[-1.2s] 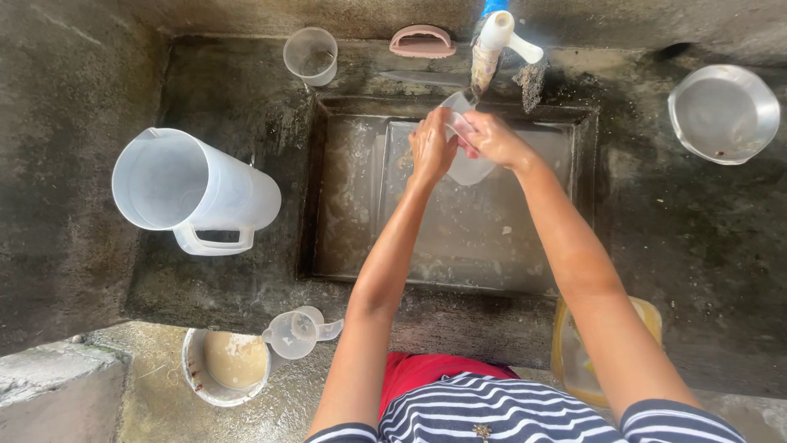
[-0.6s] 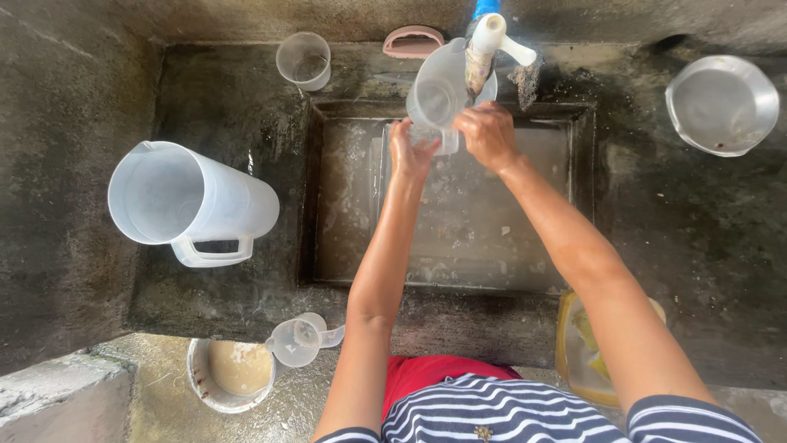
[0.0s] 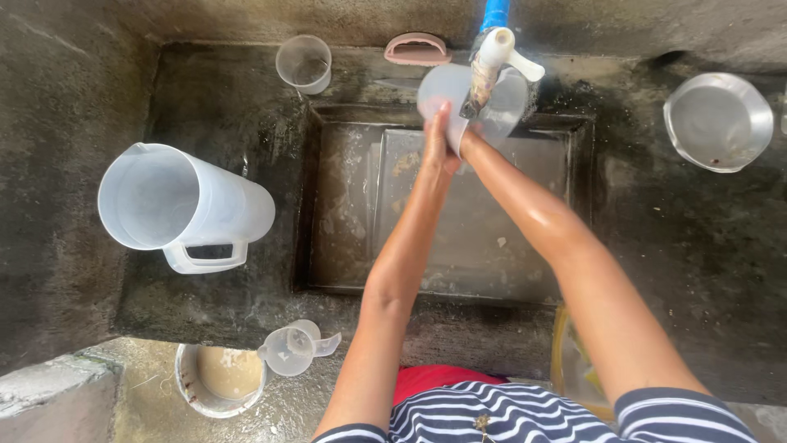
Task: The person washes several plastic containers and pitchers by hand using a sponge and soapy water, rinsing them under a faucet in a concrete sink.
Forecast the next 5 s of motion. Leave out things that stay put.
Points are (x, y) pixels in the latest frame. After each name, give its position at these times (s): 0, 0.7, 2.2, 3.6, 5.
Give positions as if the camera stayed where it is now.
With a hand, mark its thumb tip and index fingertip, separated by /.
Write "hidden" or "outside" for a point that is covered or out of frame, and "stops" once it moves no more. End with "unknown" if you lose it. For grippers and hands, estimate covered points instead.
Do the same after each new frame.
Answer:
wide translucent plastic measuring jug: (470, 105) (452, 109) (432, 133) (457, 122) (478, 118)
left hand: (447, 106)/(452, 101) (409, 126)/(445, 125) (441, 166)/(457, 160) (433, 150)/(435, 150) (451, 127)/(448, 127)
right hand: (439, 123)/(436, 110) (456, 153)/(437, 140) (449, 155)/(438, 139) (486, 82)/(479, 90) (448, 128)/(452, 126)

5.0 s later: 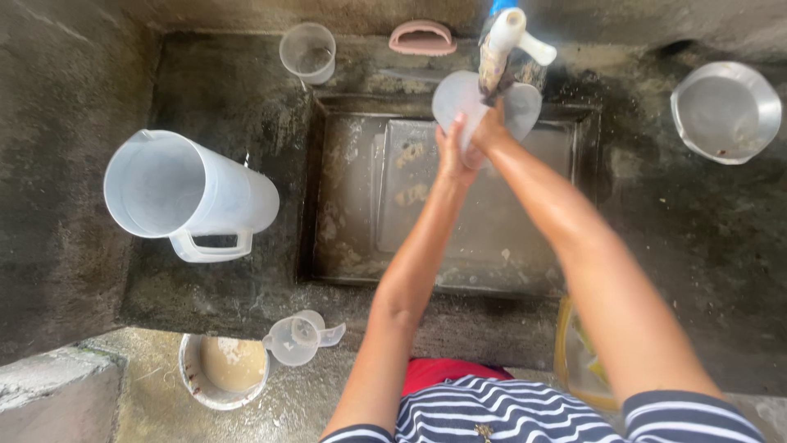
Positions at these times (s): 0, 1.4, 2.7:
wide translucent plastic measuring jug: (483, 110) (511, 105) (380, 163)
small clear measuring cup with handle: (296, 338) (296, 338) (489, 84)
left hand: (456, 118)/(452, 118) (525, 124)/(513, 90) (408, 230)/(403, 180)
right hand: (453, 119)/(457, 118) (361, 343)/(332, 331) (492, 111)/(493, 104)

